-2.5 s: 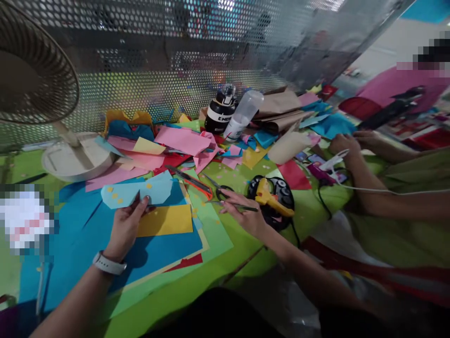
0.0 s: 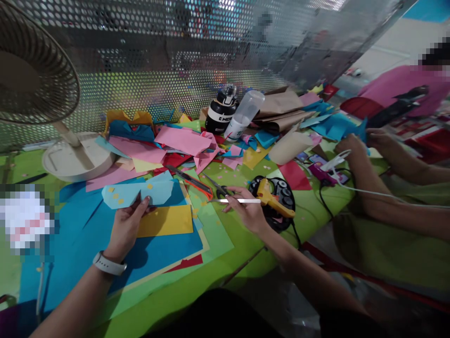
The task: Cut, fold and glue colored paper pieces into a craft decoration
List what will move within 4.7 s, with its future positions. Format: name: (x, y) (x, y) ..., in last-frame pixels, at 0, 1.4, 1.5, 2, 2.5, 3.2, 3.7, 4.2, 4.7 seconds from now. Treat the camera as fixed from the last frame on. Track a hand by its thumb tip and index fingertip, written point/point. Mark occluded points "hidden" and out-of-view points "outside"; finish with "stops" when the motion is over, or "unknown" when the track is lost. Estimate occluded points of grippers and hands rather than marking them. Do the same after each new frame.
light blue paper cutout with yellow dots: (138, 191) (142, 196) (143, 196) (149, 197) (149, 196) (148, 196) (150, 200) (147, 202) (146, 203)
metal tweezers: (238, 200) (185, 185) (186, 185) (189, 183) (189, 183) (195, 171) (185, 188) stops
tiny yellow paper piece: hidden (154, 202) (156, 204) (161, 205) (161, 204) (163, 204) (164, 206) hidden hidden
left hand: (150, 200)/(150, 198) (154, 204)/(153, 199) (156, 205)/(155, 200) (158, 208)/(157, 209) (159, 208)/(158, 209) (158, 208)/(157, 207) (162, 211)/(159, 200) (163, 211)/(156, 198) (162, 211)/(157, 203)
right hand: (227, 197)/(228, 190) (181, 181)/(182, 177) (182, 180)/(182, 177) (184, 178)/(183, 175) (184, 179)/(184, 175) (195, 171)/(187, 169) (173, 200)/(171, 190) (172, 203)/(169, 192) (172, 204)/(168, 192)

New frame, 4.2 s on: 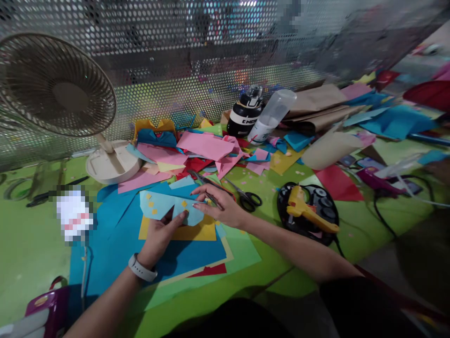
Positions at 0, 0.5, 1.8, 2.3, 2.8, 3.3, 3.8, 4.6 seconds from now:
light blue paper cutout with yellow dots: (172, 205) (171, 205) (168, 198) stops
metal tweezers: (209, 194) (208, 195) (226, 243) stops
yellow hot glue gun: (306, 208) (306, 208) (306, 208) (299, 203) (305, 195) (220, 215) (216, 216) (215, 216)
left hand: (187, 214)/(179, 201) (186, 214)/(181, 206) (179, 208)/(176, 202) stops
right hand: (196, 206)/(193, 196) (196, 208)/(192, 195) (260, 232)/(242, 219) (300, 214)/(303, 203) (300, 209)/(300, 200) (213, 228)/(225, 225) stops

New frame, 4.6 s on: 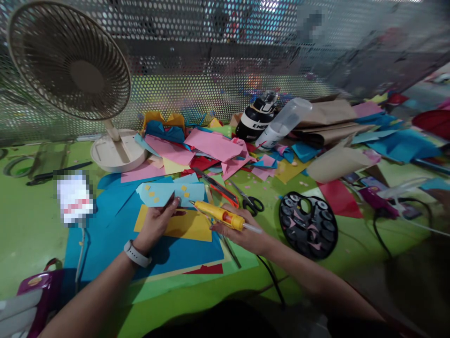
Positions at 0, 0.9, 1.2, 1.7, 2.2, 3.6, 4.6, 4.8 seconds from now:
metal tweezers: (227, 244) (227, 244) (227, 244) (227, 231) (234, 229) (266, 227) (250, 225) (249, 225)
yellow hot glue gun: (220, 214) (290, 215) (297, 214) (302, 220) stops
right hand: (212, 226)/(225, 226) (282, 219)/(292, 218) (302, 224)/(305, 216) (232, 244)/(237, 250) (240, 242)/(231, 240) (251, 217)/(241, 216) (233, 227)/(232, 220) (231, 226)/(231, 219)

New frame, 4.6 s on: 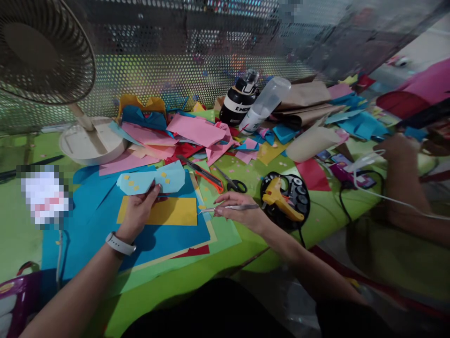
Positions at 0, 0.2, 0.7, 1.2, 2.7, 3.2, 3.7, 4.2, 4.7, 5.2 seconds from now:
light blue paper cutout with yellow dots: (151, 179) (151, 179) (151, 179) (152, 183) (154, 184) (154, 184) (156, 185) (164, 189) stops
metal tweezers: (231, 207) (229, 207) (233, 205) (208, 179) (206, 178) (206, 177) (217, 164) (202, 182) (200, 186) (199, 188)
tiny yellow paper piece: (202, 207) (202, 207) (202, 207) (171, 192) (173, 192) (173, 192) (176, 194) (183, 200) hidden hidden
left hand: (162, 188)/(160, 183) (162, 187)/(160, 183) (162, 188)/(160, 184) (162, 190)/(161, 186) (164, 190)/(163, 189) (164, 190)/(163, 188) (165, 193)/(165, 188) (172, 198)/(173, 192) (182, 204)/(181, 199) (183, 204)/(180, 200)
right hand: (216, 211)/(216, 205) (214, 210)/(215, 204) (218, 207)/(219, 201) (193, 183)/(200, 175) (191, 181)/(199, 176) (190, 181)/(198, 176) (207, 160)/(198, 161) (185, 190)/(183, 182) (183, 192)/(181, 185) (182, 193)/(178, 188)

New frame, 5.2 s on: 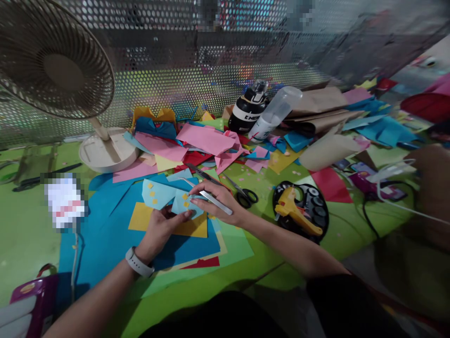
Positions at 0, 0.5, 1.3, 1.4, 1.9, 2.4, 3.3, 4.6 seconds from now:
light blue paper cutout with yellow dots: (174, 196) (174, 196) (173, 197) (174, 196) (172, 199) (179, 195) (173, 189) (176, 179)
metal tweezers: (210, 197) (210, 198) (209, 199) (212, 196) (206, 194) (210, 193) (219, 190) (224, 180)
left hand: (193, 213)/(190, 208) (193, 213)/(189, 210) (192, 213)/(188, 206) (192, 215)/(187, 201) (188, 209)/(178, 188) (180, 208)/(177, 193) (153, 188)/(153, 185) (145, 188)/(143, 176)
right hand: (193, 202)/(189, 196) (192, 202)/(189, 197) (192, 203)/(190, 197) (194, 201)/(191, 194) (190, 203)/(188, 194) (191, 201)/(190, 193) (201, 189)/(198, 179) (208, 173)/(204, 174)

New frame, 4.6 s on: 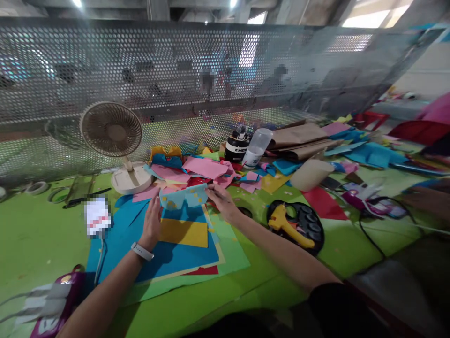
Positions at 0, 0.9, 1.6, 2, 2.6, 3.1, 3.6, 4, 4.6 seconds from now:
light blue paper cutout with yellow dots: (184, 197) (193, 155) (190, 162) stops
metal tweezers: (219, 195) hidden (208, 169) (201, 182) (192, 199) (200, 199) (207, 199) (216, 212) (205, 233)
yellow paper rectangle: (181, 232) (181, 232) (181, 232) (181, 232) (181, 232) (181, 232) (179, 231) (180, 231) (151, 205)
left hand: (160, 200)/(159, 192) (163, 202)/(169, 202) (166, 202)/(171, 202) (166, 202)/(172, 203) (172, 205)/(176, 205) (173, 206)/(176, 205) (184, 228)/(182, 209) (177, 235)/(176, 220) (155, 199)/(153, 191)
right hand: (205, 190)/(204, 192) (208, 153)/(209, 158) (199, 164)/(198, 162) (192, 168)/(190, 162) (185, 198)/(180, 193) (176, 184)/(172, 182) (202, 204)/(199, 199) (209, 220)/(205, 214) (202, 235)/(195, 233)

